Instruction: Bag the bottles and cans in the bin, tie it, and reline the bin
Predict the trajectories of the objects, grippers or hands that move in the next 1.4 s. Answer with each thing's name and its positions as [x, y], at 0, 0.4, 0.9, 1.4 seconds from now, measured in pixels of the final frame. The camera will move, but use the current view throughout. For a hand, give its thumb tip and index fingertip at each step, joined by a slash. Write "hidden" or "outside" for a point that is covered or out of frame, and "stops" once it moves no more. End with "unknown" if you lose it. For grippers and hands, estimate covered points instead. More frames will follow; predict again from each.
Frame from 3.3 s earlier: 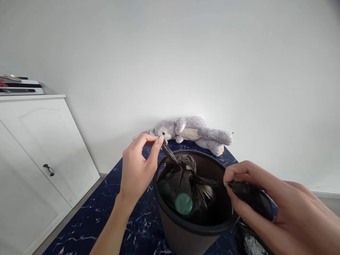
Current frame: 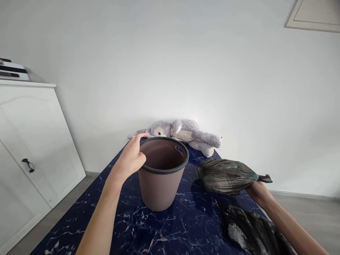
empty black bin liner: [253, 231] [253, 231] [254, 231] [277, 248]
left hand: [142, 156]/[148, 136] [144, 152]/[149, 137] [149, 151]/[152, 141] [147, 160]/[150, 148]
right hand: [240, 176]/[243, 179] [255, 185]/[251, 184] [257, 228]/[256, 210] [255, 249]/[253, 224]

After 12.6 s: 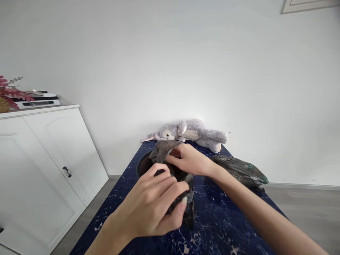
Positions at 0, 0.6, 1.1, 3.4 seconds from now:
brown plastic waste bin: [151, 170] [151, 170] [165, 197] hidden
empty black bin liner: [173, 170] [166, 173] [163, 173] hidden
left hand: [179, 197]/[191, 196] [139, 159]/[138, 157] unknown
right hand: [165, 158]/[169, 165] [169, 141]/[166, 143] [179, 145]/[168, 157] unknown

